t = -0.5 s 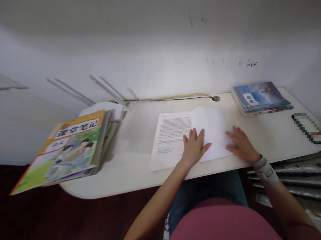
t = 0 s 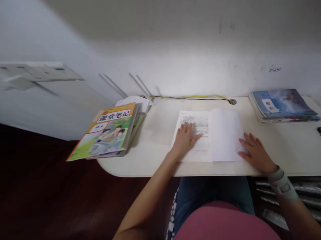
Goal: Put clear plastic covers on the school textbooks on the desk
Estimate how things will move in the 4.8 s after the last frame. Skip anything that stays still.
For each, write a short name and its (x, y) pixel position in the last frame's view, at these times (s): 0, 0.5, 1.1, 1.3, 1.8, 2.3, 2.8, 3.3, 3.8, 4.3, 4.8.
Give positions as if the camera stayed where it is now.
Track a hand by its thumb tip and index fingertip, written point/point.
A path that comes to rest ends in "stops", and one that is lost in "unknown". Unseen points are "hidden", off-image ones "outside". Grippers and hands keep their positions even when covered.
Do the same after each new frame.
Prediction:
open white textbook: (210, 135) (209, 135) (210, 137) (211, 137) (213, 136) (213, 137) (213, 137) (215, 137) (216, 136) (217, 136) (218, 136)
clear plastic book cover: (161, 129) (161, 129) (161, 129) (161, 129) (161, 129) (161, 129) (161, 129) (168, 123) (168, 123) stops
left hand: (200, 136)/(192, 124) (179, 134)/(169, 122) (183, 136)/(176, 129) (182, 137)/(178, 130) (184, 136)/(179, 128) (194, 141)/(186, 128) (191, 141)/(182, 128) (191, 141)/(182, 128) (191, 140)/(182, 128) (191, 139)/(182, 129) (185, 139)/(182, 132)
right hand: (240, 152)/(239, 141) (227, 154)/(227, 144) (231, 153)/(234, 144) (232, 153)/(235, 143) (232, 152)/(234, 141) (219, 155)/(224, 139) (220, 155)/(228, 139) (220, 153)/(230, 138) (223, 153)/(233, 138) (225, 155)/(234, 140) (224, 156)/(226, 142)

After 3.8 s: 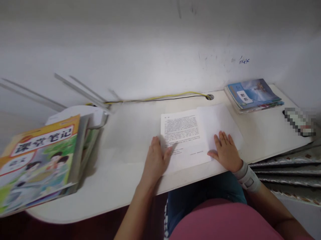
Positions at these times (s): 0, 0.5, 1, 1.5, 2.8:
left hand: (171, 149)/(158, 137) (170, 148)/(157, 138) (162, 150)/(158, 142) (158, 159)/(158, 152) (152, 144)/(151, 149)
right hand: (208, 154)/(216, 136) (211, 155)/(217, 138) (210, 157)/(210, 142) (207, 157)/(208, 144) (206, 159)/(206, 146)

